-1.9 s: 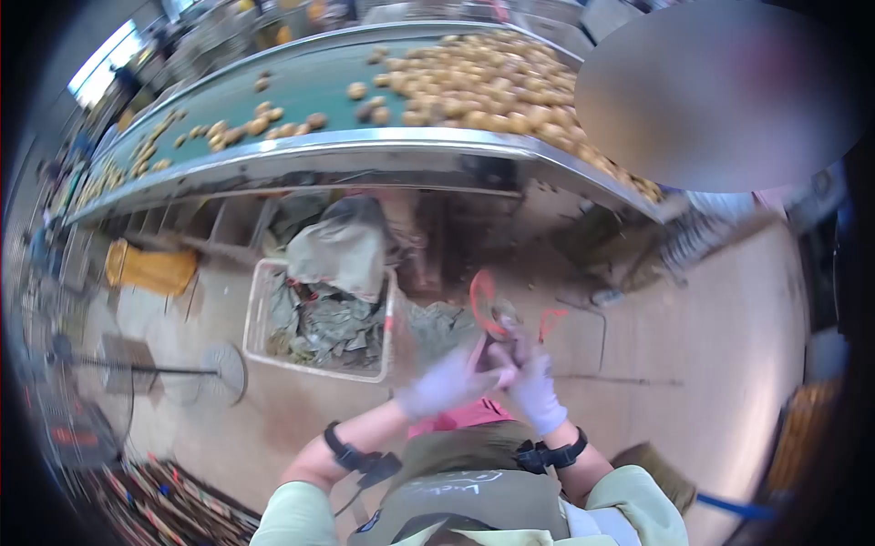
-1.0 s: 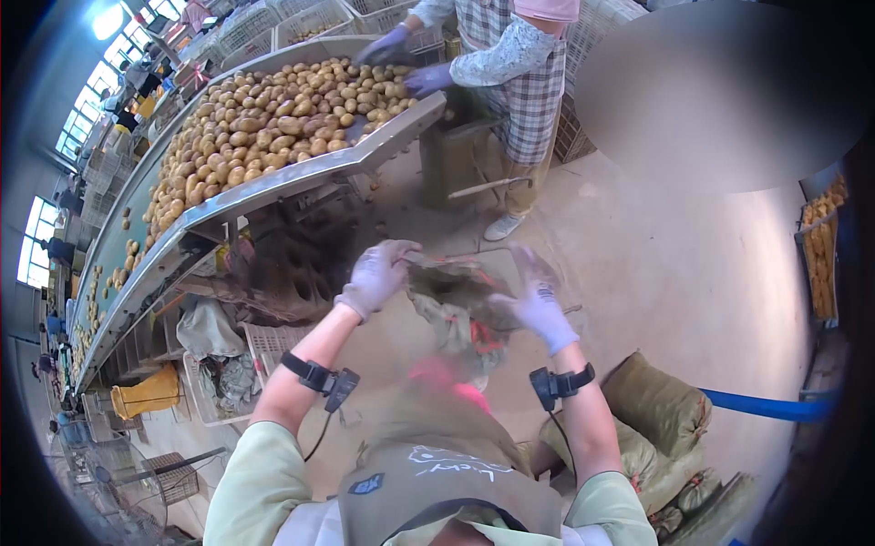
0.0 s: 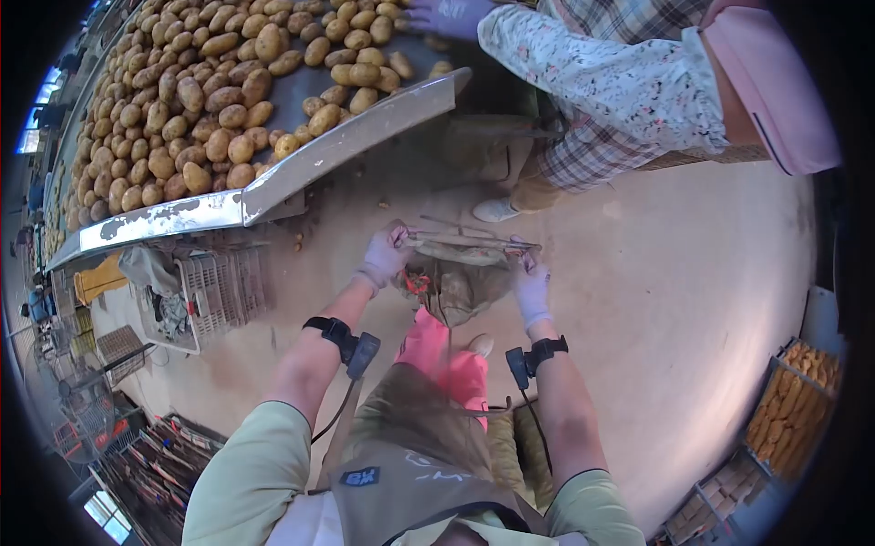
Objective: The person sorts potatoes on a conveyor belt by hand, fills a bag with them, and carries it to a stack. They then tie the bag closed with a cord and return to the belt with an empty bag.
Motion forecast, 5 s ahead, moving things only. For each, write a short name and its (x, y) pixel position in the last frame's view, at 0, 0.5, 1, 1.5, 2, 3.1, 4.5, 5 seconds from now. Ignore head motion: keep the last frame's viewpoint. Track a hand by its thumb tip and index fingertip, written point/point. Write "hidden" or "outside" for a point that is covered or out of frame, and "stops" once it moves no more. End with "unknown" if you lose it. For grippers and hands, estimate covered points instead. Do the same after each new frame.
green woven sack with red cord: (462, 277) (454, 287) (459, 289) (454, 287) (466, 295) (450, 329) (558, 328) (564, 366)
metal sack-holder frame: (458, 321) (458, 321) (458, 321) (458, 321) (458, 321) (459, 324) (569, 336) (554, 370)
left hand: (409, 245)/(411, 236) (399, 258)/(391, 256) (401, 254)/(391, 255) (400, 269)/(401, 258) (399, 274)/(397, 258) (409, 368)/(401, 372) (359, 410)/(355, 390) (80, 277)/(76, 266)
right hand: (513, 256)/(510, 244) (510, 269)/(509, 263) (504, 266)/(506, 266) (501, 270)/(501, 268) (518, 306)/(526, 300) (490, 380)/(495, 373) (565, 420)/(575, 407) (582, 413)/(589, 404)

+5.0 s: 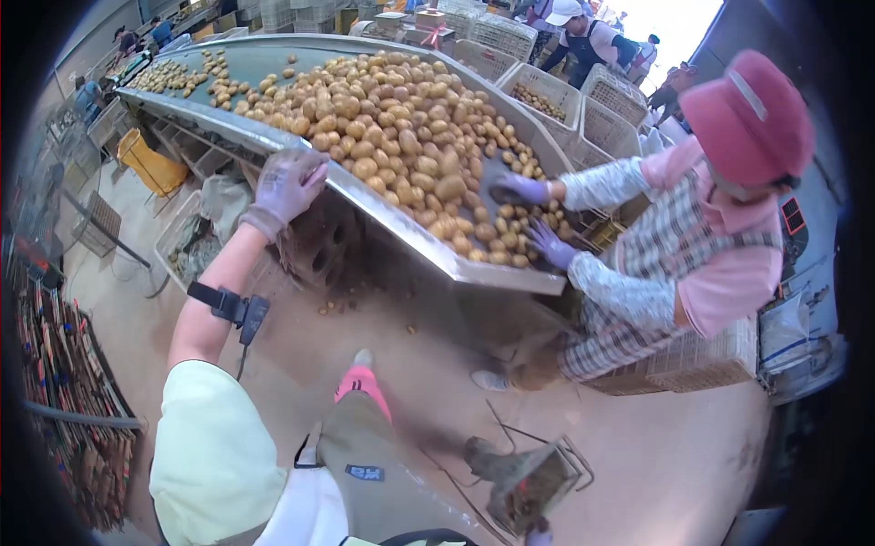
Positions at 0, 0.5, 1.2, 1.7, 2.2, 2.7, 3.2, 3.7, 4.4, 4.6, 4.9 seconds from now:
green woven sack with red cord: (526, 485) (474, 275) stops
metal sack-holder frame: (526, 478) (457, 144) stops
small yellow potato: hidden hidden hidden hidden hidden hidden (478, 123) (540, 79) hidden hidden hidden
left hand: (325, 174)/(324, 163) (332, 137)/(336, 129) (310, 135)/(316, 120) (306, 134)/(310, 120) (299, 138)/(308, 119) (300, 132)/(305, 115) (296, 131)/(304, 112) (296, 132)/(302, 114) (291, 127)/(298, 109) (290, 124)/(298, 106) (285, 124)/(294, 103)
right hand: (533, 517)/(537, 516) (438, 220)/(434, 207) (443, 187)/(435, 172) (451, 187)/(449, 180) (464, 174)/(463, 174) (450, 152)/(451, 146) (467, 122)/(471, 122) (501, 116)/(503, 104) (424, 158)/(424, 141) (434, 154)/(438, 138) (455, 146)/(462, 130)

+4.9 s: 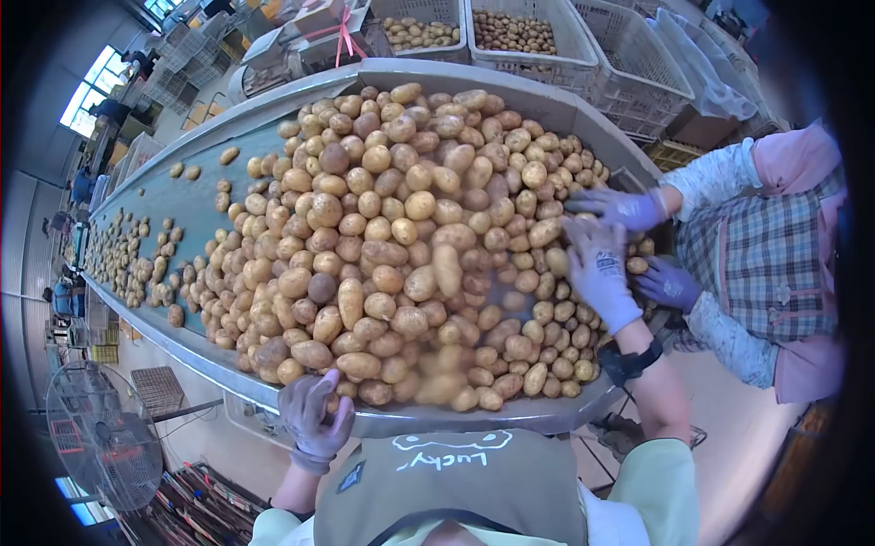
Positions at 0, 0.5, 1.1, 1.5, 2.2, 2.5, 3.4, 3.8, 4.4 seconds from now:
left hand: (347, 402)/(333, 376) (339, 403)/(325, 377) (332, 407)/(315, 383) (324, 410)/(304, 381) (327, 409)/(311, 378) (325, 408)/(310, 377) (309, 416)/(292, 391) (298, 413)/(280, 392) (260, 427)/(246, 404)
right hand: (552, 264)/(549, 232) (498, 298)/(490, 275) (281, 201)/(230, 106) (480, 221)/(465, 178) (537, 325)/(535, 276) (583, 281)/(577, 254) (496, 310)/(506, 280) (567, 135)/(574, 98) (506, 286)/(503, 239)

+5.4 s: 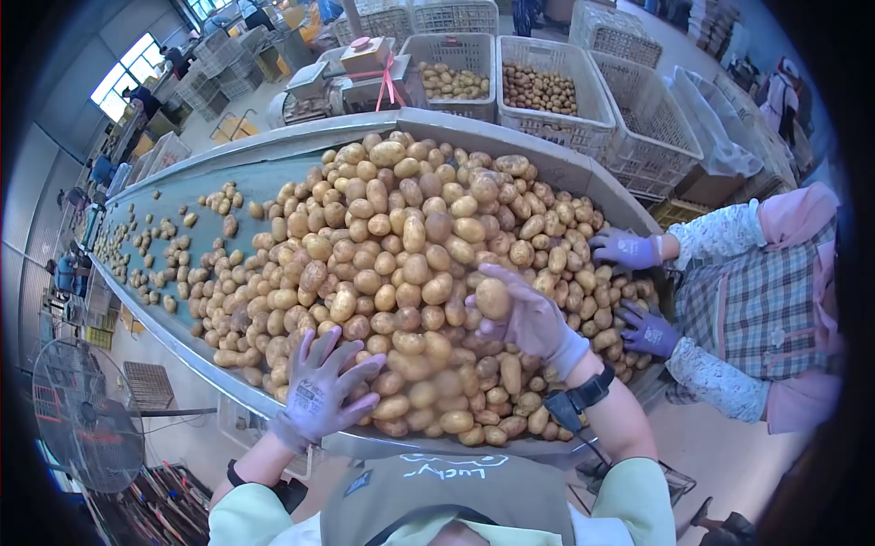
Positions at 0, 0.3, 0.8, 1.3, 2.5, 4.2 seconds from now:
oval yellow potato: (492, 299) (486, 267) hidden hidden hidden hidden
left hand: (373, 400)/(378, 362) (372, 403)/(378, 368) (372, 401)/(376, 367) (368, 393)/(376, 357) (339, 392)/(339, 357) (384, 296)/(389, 261)
right hand: (512, 282)/(480, 267) (486, 293)/(476, 243) (676, 171)/(679, 153) (516, 361)/(506, 342) (501, 153)/(510, 147) (521, 339)/(522, 300)

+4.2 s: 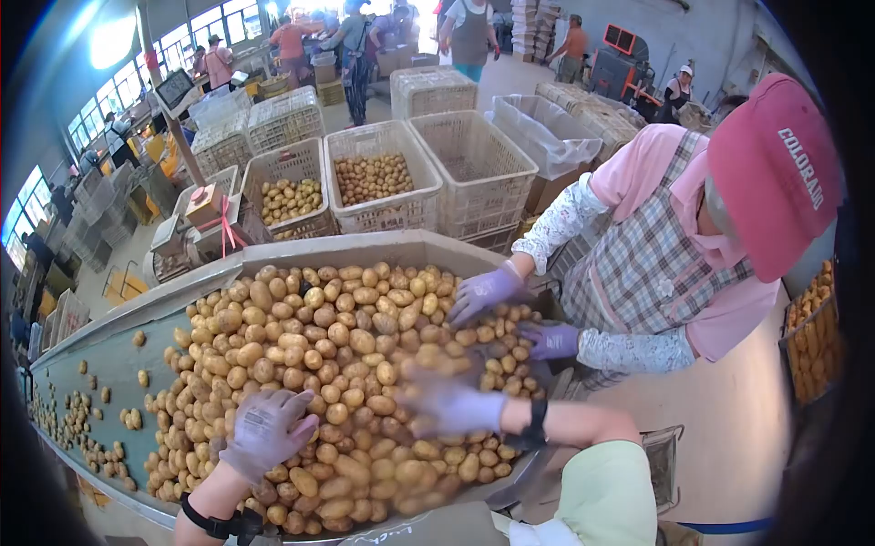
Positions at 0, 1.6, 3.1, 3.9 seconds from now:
left hand: (313, 417)/(306, 394) (310, 454)/(297, 428) (282, 464)/(281, 451) (277, 470)/(276, 458)
right hand: (419, 407)/(408, 381) (371, 343)/(349, 319) (429, 378)/(426, 367) (427, 410)/(409, 383)

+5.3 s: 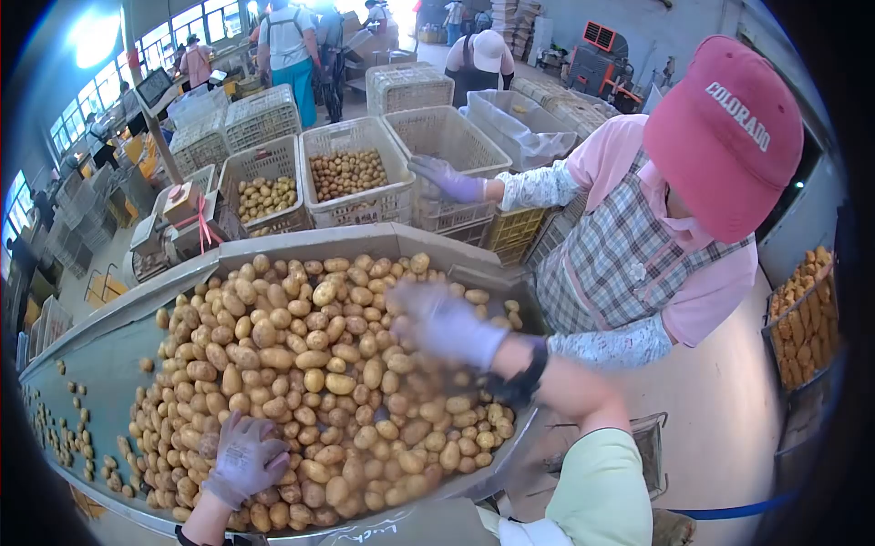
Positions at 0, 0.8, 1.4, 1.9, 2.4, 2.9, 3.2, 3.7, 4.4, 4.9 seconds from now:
round tan potato: hidden hidden (345, 369) (208, 170) hidden hidden hidden hidden hidden hidden
long yellow potato: hidden hidden hidden hidden (344, 395) (225, 426) hidden hidden hidden hidden
left hand: (286, 461)/(284, 452) (279, 459)/(276, 446) (268, 462)/(266, 451) (263, 469)/(258, 458) (258, 466)/(254, 456) (242, 462)/(230, 421) unknown
right hand: (397, 327)/(395, 302) (358, 440)/(333, 415) (356, 387)/(345, 377) (260, 236)/(259, 181) (377, 410)/(346, 389) (247, 449)/(199, 356) (304, 407)/(292, 344) (395, 394)/(403, 383) (356, 360)/(358, 342) (327, 383)/(336, 359)

